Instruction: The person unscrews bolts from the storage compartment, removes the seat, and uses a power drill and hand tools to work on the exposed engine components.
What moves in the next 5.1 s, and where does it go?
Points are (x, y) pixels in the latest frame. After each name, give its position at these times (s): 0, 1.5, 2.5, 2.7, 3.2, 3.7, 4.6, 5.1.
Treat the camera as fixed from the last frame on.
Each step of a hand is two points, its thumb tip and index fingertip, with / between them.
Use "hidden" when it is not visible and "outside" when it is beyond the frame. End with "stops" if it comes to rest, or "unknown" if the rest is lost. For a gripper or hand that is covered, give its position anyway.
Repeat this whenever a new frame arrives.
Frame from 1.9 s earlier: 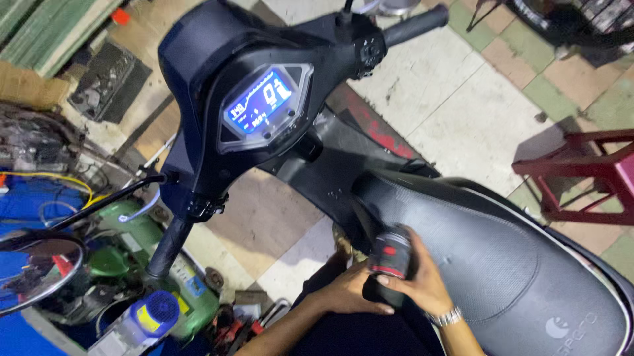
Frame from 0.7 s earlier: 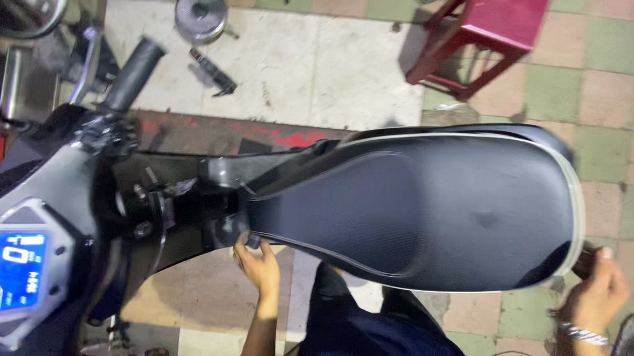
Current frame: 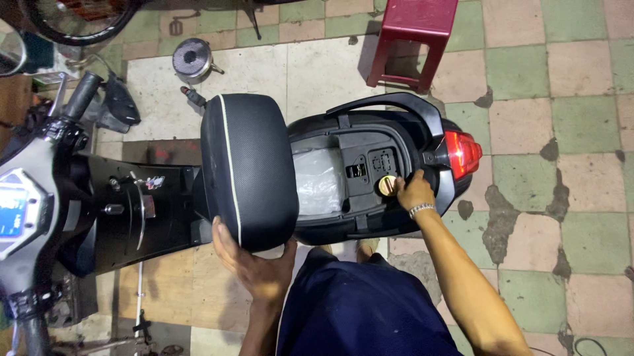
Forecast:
red and black cordless drill: hidden hidden hidden hidden hidden hidden (249, 211) (257, 230)
black scooter seat with white trim: (250, 170) (321, 190) (592, 323) (559, 296) (533, 279) (528, 256) stops
left hand: (293, 237)/(223, 226) (189, 208)/(210, 193) (578, 167)/(536, 161) (572, 191)/(540, 191) (531, 206)/(506, 189) (402, 277)/(401, 279) (254, 221)/(238, 212) (264, 242)/(251, 239)
right hand: (398, 179)/(417, 175) (386, 211)/(412, 173) outside outside (515, 338)/(508, 340) (440, 268)/(436, 262) (315, 290)/(315, 282) (269, 259)/(278, 235)

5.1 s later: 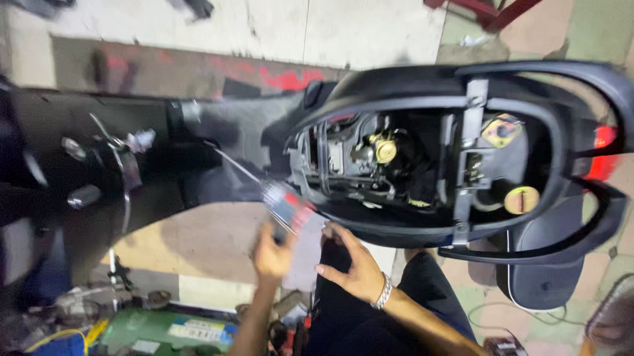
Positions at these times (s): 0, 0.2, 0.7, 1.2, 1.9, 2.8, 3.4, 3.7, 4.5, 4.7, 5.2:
red and black cordless drill: (284, 210) (412, 229) (570, 271) (560, 280) (534, 257) (541, 218) (553, 191) (566, 192) (531, 186) (537, 185) (542, 188)
left hand: (296, 227)/(277, 220) (374, 271)/(375, 255) (530, 265)/(556, 232) (511, 299)/(494, 260) (490, 241)/(500, 211) (570, 251)/(553, 173) (622, 184)/(594, 141) outside/(607, 149) (582, 164)/(552, 148) (592, 164)/(560, 147) (600, 166)/(569, 147)
right hand: (321, 267)/(329, 233) (390, 257)/(394, 228) (525, 295)/(528, 262) (528, 288)/(524, 221) (534, 272)/(541, 212) (524, 234)/(540, 189) (547, 217)/(544, 189) (520, 236)/(514, 219) (512, 230)/(518, 198) (512, 232)/(517, 206) (517, 233)/(520, 208)

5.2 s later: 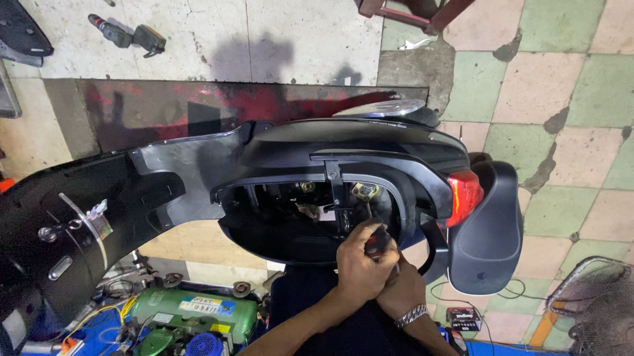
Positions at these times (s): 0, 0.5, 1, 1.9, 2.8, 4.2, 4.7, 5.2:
red and black cordless drill: (378, 244) (377, 245) (375, 247) (370, 248) (344, 255) (343, 244) (337, 242) (342, 242)
left hand: (392, 244)/(381, 223) (390, 248)/(380, 225) (391, 248)/(380, 227) (379, 241)/(372, 223) (339, 245)/(339, 231) (340, 227)/(341, 220) stops
right hand: (369, 273)/(384, 247) (365, 273)/(381, 246) (367, 274)/(383, 244) (365, 269)/(379, 241) (354, 278)/(363, 244) (342, 263)/(353, 240) (332, 265)/(348, 242) (339, 265)/(350, 243)

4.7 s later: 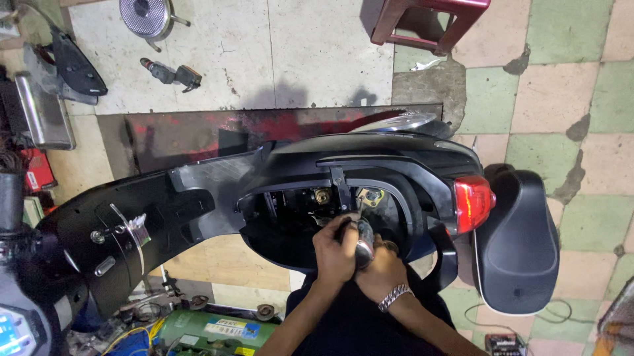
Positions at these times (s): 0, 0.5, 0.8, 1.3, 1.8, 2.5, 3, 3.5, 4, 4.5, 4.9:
red and black cordless drill: (360, 241) (365, 242) (357, 244) (403, 254) (411, 249) (409, 242) (393, 234) (391, 244) (388, 241) (401, 238) (397, 240)
left hand: (354, 224)/(357, 215) (358, 225)/(360, 214) (343, 223)/(348, 214) (367, 212)/(367, 192) (374, 205)/(370, 197) (374, 204)/(370, 194) (408, 229)/(398, 219) (407, 237)/(402, 223) (407, 233)/(402, 219) (417, 227)/(408, 214) (409, 227)/(400, 216)
right hand: (356, 267)/(370, 245) (363, 266)/(372, 246) (362, 269)/(376, 239) (407, 281)/(407, 258) (402, 272)/(407, 262) (402, 264)/(404, 252) (373, 264)/(379, 242) (371, 267)/(382, 251) (372, 266)/(386, 243) (380, 262)/(389, 244) (381, 260)/(391, 240)

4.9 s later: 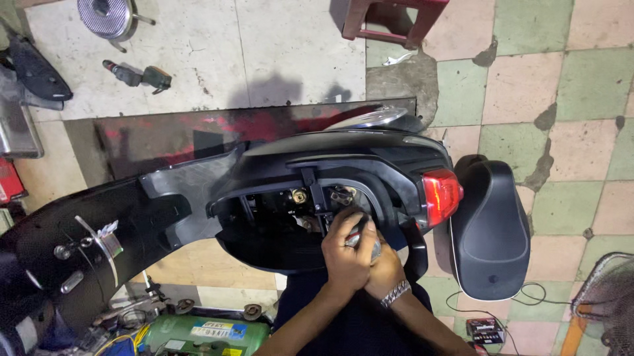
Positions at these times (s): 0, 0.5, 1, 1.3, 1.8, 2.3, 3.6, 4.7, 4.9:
red and black cordless drill: (364, 238) (341, 239) (336, 235) (346, 226) (322, 232) (320, 231) (340, 243) (339, 223) (340, 226)
left hand: (370, 226)/(362, 215) (335, 231)/(336, 220) (326, 228)/(327, 216) (349, 220)/(342, 207) (337, 226)/(337, 216) (333, 245)/(335, 232) (329, 209)/(339, 210) (333, 210)/(336, 204) (336, 213)/(338, 205)
right hand: (351, 258)/(360, 237) (339, 255)/(360, 224) (339, 256)/(357, 218) (333, 245)/(341, 224) (297, 253)/(310, 229) (285, 250)/(286, 238) (360, 268)/(362, 230) (346, 256)/(359, 241) (348, 255)/(361, 226)

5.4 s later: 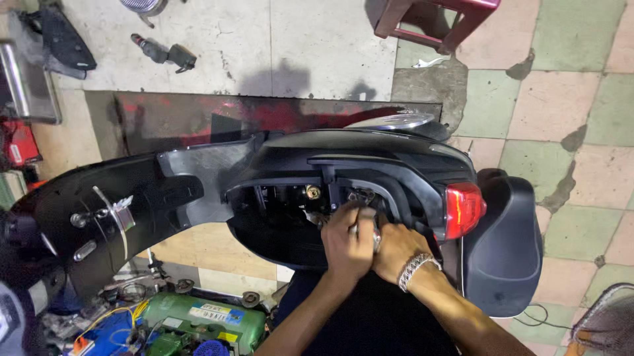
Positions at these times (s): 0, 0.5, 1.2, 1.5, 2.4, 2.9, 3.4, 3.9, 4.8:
red and black cordless drill: (367, 229) (372, 229) (245, 256) (220, 200) hidden hidden hidden (224, 195) (224, 195)
yellow-handled screwdriver: hidden hidden hidden hidden hidden outside outside (343, 324) (326, 220)
left hand: (367, 215)/(369, 209) outside/(359, 349) (248, 315)/(233, 282) (222, 222)/(210, 207) (288, 301)/(294, 293) outside outside (331, 290)/(339, 292) (316, 204)/(320, 205)
right hand: (376, 254)/(383, 243) (371, 250)/(391, 226) (232, 274)/(241, 260) (258, 273)/(268, 257) (281, 345)/(296, 336) outside outside (343, 335)/(353, 329) (321, 224)/(326, 221)

